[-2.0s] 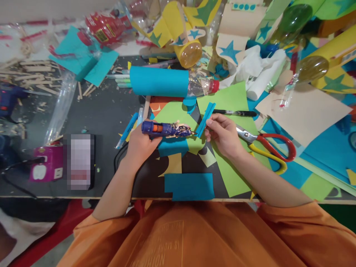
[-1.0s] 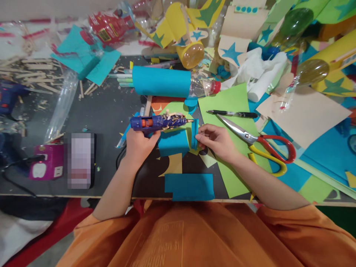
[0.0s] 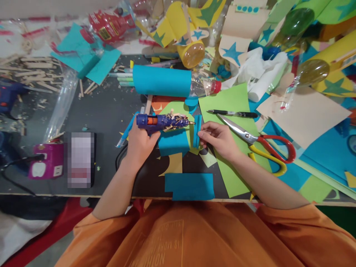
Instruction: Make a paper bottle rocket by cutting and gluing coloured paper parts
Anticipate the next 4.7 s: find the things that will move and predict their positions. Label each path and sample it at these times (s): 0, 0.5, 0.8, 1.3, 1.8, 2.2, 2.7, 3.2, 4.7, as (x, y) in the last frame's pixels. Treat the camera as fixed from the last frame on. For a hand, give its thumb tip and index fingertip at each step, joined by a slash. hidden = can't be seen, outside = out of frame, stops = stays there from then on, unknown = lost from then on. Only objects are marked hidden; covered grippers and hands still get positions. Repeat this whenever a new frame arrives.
dark blue hot glue gun with orange trigger: (159, 122) (155, 119) (117, 106) (106, 107) stops
thin rolled blue paper tube: (197, 131) (195, 134) (197, 133) (200, 130) (202, 128) (199, 129) (198, 130) (193, 134) (190, 133)
left hand: (154, 129)/(152, 128) (151, 127)/(150, 123) (130, 116)/(115, 107) (110, 113)/(100, 108) (203, 139)/(192, 139) (192, 139)/(190, 140) (193, 138)/(191, 139) (188, 134)/(186, 137) (186, 133)/(185, 127)

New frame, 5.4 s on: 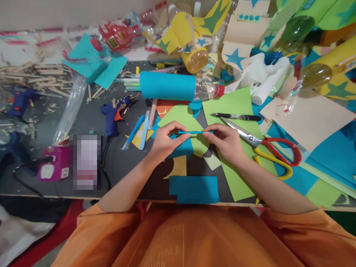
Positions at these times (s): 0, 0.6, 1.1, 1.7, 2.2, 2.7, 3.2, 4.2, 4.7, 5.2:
dark blue hot glue gun with orange trigger: (113, 111) (113, 111) (113, 111) (113, 111) (113, 111) (113, 111) (113, 111) (114, 109) (110, 95) (117, 100)
thin rolled blue paper tube: (195, 133) (195, 131) (198, 138) (203, 127) (198, 133) (194, 137) (194, 132) (206, 114) stops
long translucent glue stick: hidden hidden hidden hidden hidden hidden hidden hidden (208, 39) (307, 86)
left hand: (192, 132)/(186, 135) (191, 129)/(181, 131) (198, 139)/(187, 139) (183, 126)/(174, 126) (173, 120)/(175, 133) (197, 140)/(201, 137) (190, 132)/(189, 135) (120, 122)/(105, 111) (108, 114)/(96, 105) (132, 120)/(118, 115)
right hand: (201, 134)/(202, 135) (204, 129)/(211, 134) (197, 140)/(199, 142) (207, 129)/(208, 131) (203, 134)/(205, 136) (200, 138)/(200, 138) (200, 133)/(204, 134) (170, 74)/(171, 65) outside (289, 70)/(289, 72)

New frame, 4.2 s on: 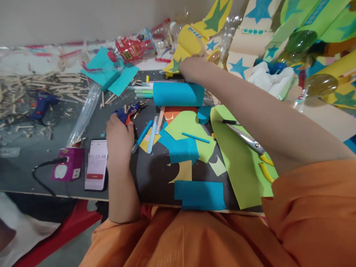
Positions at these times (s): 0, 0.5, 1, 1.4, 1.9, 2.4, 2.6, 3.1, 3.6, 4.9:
dark blue hot glue gun with orange trigger: (126, 114) (123, 101) (133, 107) (178, 127) (186, 126) (185, 127) (185, 127) (186, 128) (193, 130) (145, 120)
long translucent glue stick: hidden (215, 53) (316, 96) (246, 162) (226, 169) (224, 168) (226, 168) (229, 167) (234, 172) (92, 105)
left hand: (130, 126)/(117, 116) (120, 118)/(110, 110) (144, 126)/(131, 120) (175, 138)/(175, 123) (184, 138)/(181, 119) (184, 139)/(178, 132) (185, 141)/(180, 134) (184, 141)/(183, 137) (187, 143)/(189, 142) (148, 123)/(139, 128)
right hand: (178, 82)/(179, 74) outside/(222, 5) (293, 82)/(293, 84) (219, 141)/(220, 143) (203, 151)/(200, 160) (204, 151)/(200, 162) (205, 149)/(201, 161) (206, 147)/(203, 161) (207, 147)/(204, 160) (215, 144)/(208, 147)

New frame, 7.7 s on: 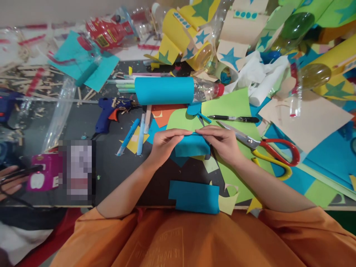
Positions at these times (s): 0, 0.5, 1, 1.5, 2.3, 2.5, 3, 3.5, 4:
left hand: (184, 134)/(190, 136) (188, 137)/(194, 139) (194, 137)/(193, 136) (189, 135)/(190, 135) (193, 139)/(195, 139) (192, 138)/(195, 139) (193, 138)/(193, 139) stops

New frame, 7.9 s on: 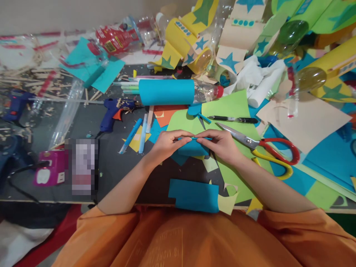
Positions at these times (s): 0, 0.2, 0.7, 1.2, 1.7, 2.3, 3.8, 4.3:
small blue paper rectangle: (193, 146) (193, 146) (193, 144) (193, 143) (193, 144) (194, 143) (188, 140) (189, 142)
left hand: (194, 138)/(193, 139) (193, 138)/(192, 141) (192, 137)/(193, 137) (191, 137)/(192, 137) (192, 137)/(193, 139) (191, 135)/(194, 138) (195, 138)/(183, 143) (198, 141)/(186, 143)
right hand: (195, 140)/(192, 141) (195, 140)/(192, 140) (196, 138)/(193, 137) (197, 137)/(195, 138) (196, 138)/(194, 140) (197, 138)/(196, 140) (188, 149)/(194, 148) (187, 151)/(192, 152)

